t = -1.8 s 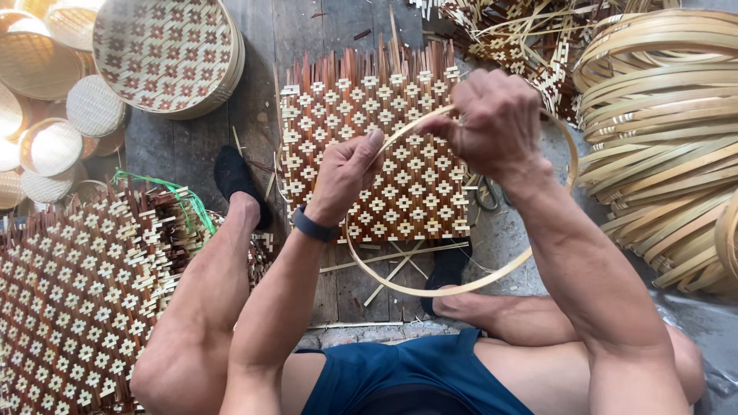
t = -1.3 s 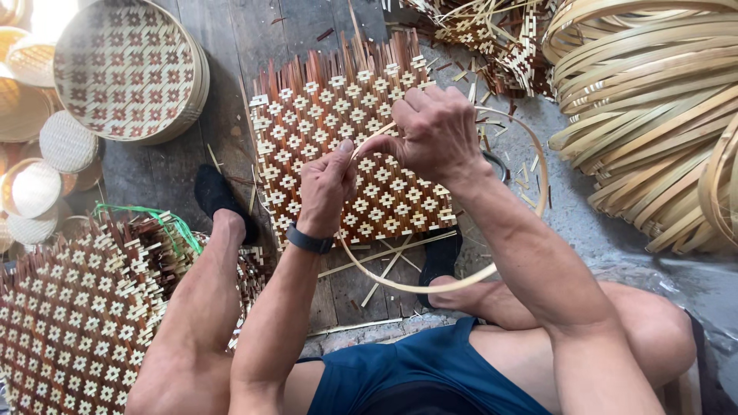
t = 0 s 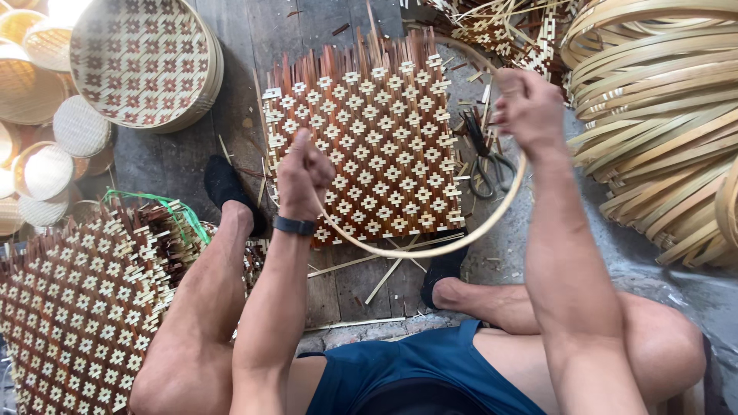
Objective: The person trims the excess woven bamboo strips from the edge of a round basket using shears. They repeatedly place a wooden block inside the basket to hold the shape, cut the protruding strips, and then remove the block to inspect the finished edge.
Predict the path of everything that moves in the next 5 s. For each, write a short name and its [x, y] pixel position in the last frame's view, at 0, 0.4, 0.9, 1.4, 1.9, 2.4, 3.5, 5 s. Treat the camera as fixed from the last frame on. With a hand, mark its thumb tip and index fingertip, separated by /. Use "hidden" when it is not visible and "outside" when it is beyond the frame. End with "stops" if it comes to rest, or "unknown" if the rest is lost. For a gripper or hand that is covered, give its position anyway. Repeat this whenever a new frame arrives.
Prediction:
thin bamboo hoop: [415, 146] [399, 148] [438, 210] [441, 227] [443, 202] [414, 152] [376, 101] [382, 160]
left hand: [304, 133]/[311, 160] [284, 133]/[294, 160] [368, 146]/[369, 179] [364, 145]/[365, 178] [360, 154]/[366, 186] [309, 136]/[319, 161] [253, 137]/[292, 143] [275, 150]/[287, 170]
right hand: [502, 74]/[490, 96] [505, 90]/[499, 123] [394, 154]/[439, 143] [389, 153]/[435, 160] [444, 118]/[472, 133] [516, 86]/[491, 116] [504, 109]/[490, 142] [478, 117]/[466, 139]

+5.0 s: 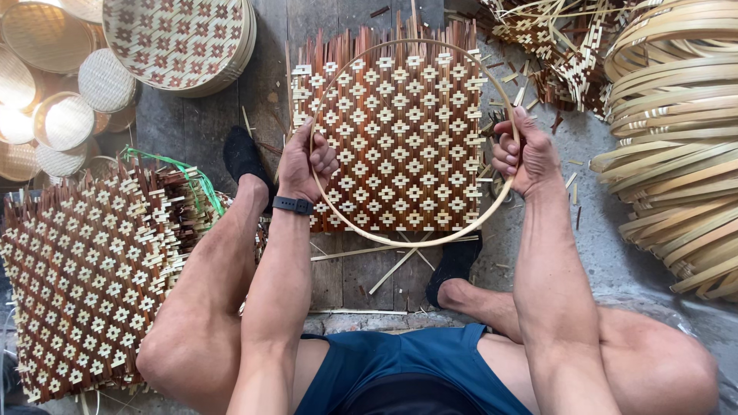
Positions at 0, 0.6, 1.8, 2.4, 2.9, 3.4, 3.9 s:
thin bamboo hoop: [413, 143] [421, 169] [412, 111] [390, 136] [388, 141] [390, 147] [388, 150]
left hand: [304, 120]/[314, 142] [322, 120]/[327, 146] [299, 129]/[312, 148] [313, 147]/[309, 145] [317, 153]/[313, 154] [319, 158]/[315, 157] [317, 161]/[311, 160]
right hand: [521, 109]/[503, 131] [519, 113]/[506, 140] [521, 110]/[505, 110] [461, 139]/[464, 117] [456, 144]/[460, 136] [457, 148]/[461, 141] [454, 149]/[459, 146]

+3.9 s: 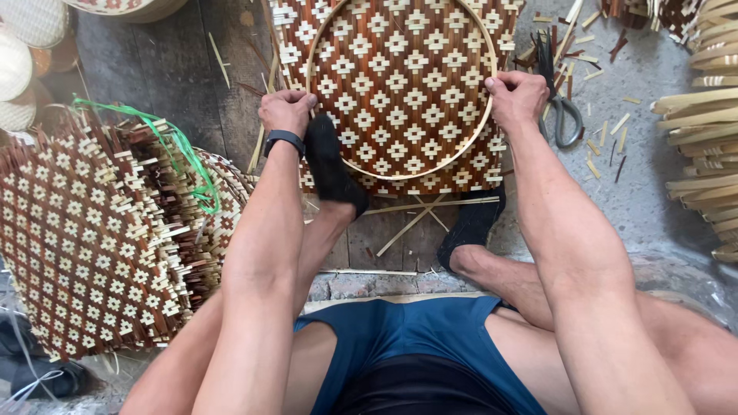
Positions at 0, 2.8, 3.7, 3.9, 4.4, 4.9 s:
brown and cream woven bamboo mat: [399, 83] [395, 50] [392, 55] [390, 48] [388, 58] [384, 60]
left hand: [310, 97]/[302, 95] outside outside/[368, 4] outside/[367, 4] outside/[361, 3] [325, 40]/[309, 35]
right hand: [490, 80]/[497, 74] [398, 22]/outside outside outside outside outside/[359, 12]

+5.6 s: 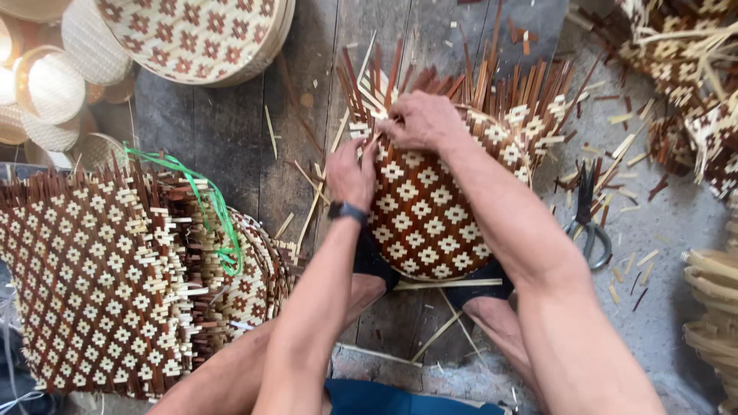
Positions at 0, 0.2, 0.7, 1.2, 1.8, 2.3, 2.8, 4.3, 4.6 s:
thin bamboo hoop: [445, 193] [446, 193] [447, 192] [448, 192] [413, 185] [447, 176] [482, 149] hidden hidden
brown and cream woven bamboo mat: [441, 189] [442, 190] [438, 190] [439, 188] [413, 184] [447, 175] [484, 143] [484, 197] [472, 202]
left hand: [370, 144]/[360, 143] [359, 170]/[352, 176] [358, 163]/[359, 179] [359, 161]/[358, 175] [330, 176]/[322, 175] [352, 177]/[347, 173] [351, 142]/[362, 129] [437, 240]/[457, 224] [432, 230]/[448, 212]
right hand: [380, 121]/[396, 116] [370, 143]/[397, 118] [363, 139]/[404, 131] [365, 133]/[412, 132] [530, 195]/[538, 189] [575, 253]/[582, 241] [604, 191]/[590, 185] [509, 188]/[536, 152] [497, 192]/[525, 167]

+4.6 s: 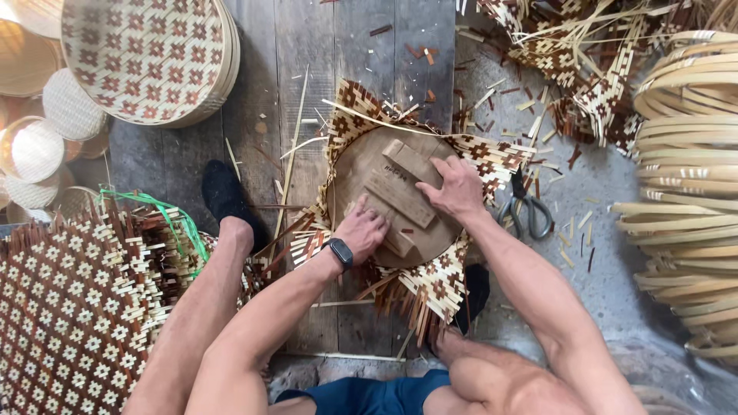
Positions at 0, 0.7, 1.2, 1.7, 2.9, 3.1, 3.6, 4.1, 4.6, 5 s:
brown and cream woven bamboo mat: [401, 202] [383, 197] [381, 197] [382, 197] [384, 199] stops
round wooden block with three battens: [398, 196] [383, 197] [384, 197] [384, 197] [385, 201] [387, 200] [389, 201] [388, 200] [390, 207] [390, 210]
metal shears: [520, 201] [509, 197] [496, 213] [478, 193] [460, 180] [470, 188] [477, 186] [480, 187] [482, 180] [472, 180]
left hand: [374, 233]/[386, 215] [432, 218]/[404, 178] [433, 213]/[404, 176] [433, 216]/[406, 176] [413, 249]/[416, 199] [405, 254]/[418, 207] [407, 254]/[419, 208] [389, 247]/[416, 218] [385, 251]/[406, 229] [384, 251]/[402, 233]
right hand: [418, 188]/[434, 163] [503, 233]/[525, 217] [492, 233]/[511, 223] [475, 199]/[496, 202] [464, 185]/[491, 184] [471, 196]/[494, 196] [476, 193]/[501, 193] [486, 188]/[507, 197] [490, 183]/[507, 187] [477, 184]/[503, 185]

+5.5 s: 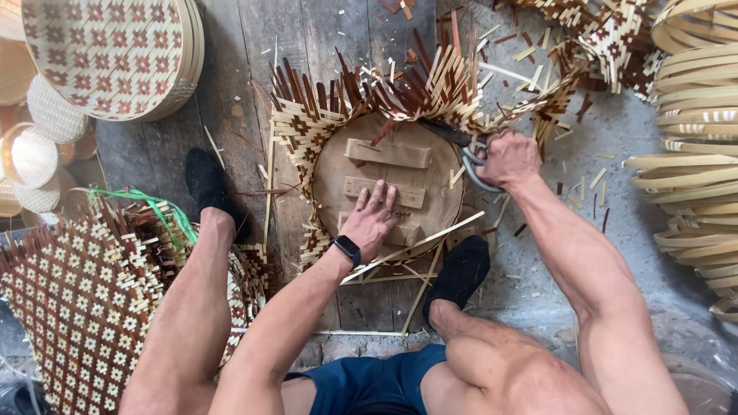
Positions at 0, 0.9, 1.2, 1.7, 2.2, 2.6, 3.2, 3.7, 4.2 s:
brown and cream woven bamboo mat: [386, 179] [385, 180] [380, 181] [379, 186] [381, 190] [383, 189] [385, 194] [386, 190] [389, 187]
metal shears: [467, 144] [466, 137] [483, 149] [470, 147] [458, 145] [457, 147] [455, 150] [454, 152] hidden
left hand: [380, 233]/[396, 218] [372, 233]/[384, 220] [356, 236]/[371, 215] [433, 192]/[383, 156] [434, 213]/[394, 164] [433, 228]/[407, 171] [421, 246]/[418, 186] [404, 246]/[424, 197] [402, 236]/[428, 206]
right hand: [485, 150]/[507, 157] [478, 135]/[497, 131] [489, 152]/[511, 152] [471, 150]/[490, 148] [473, 150]/[490, 148] [477, 151]/[493, 149] [479, 152]/[493, 149] [479, 153]/[492, 150] [475, 153]/[486, 149]

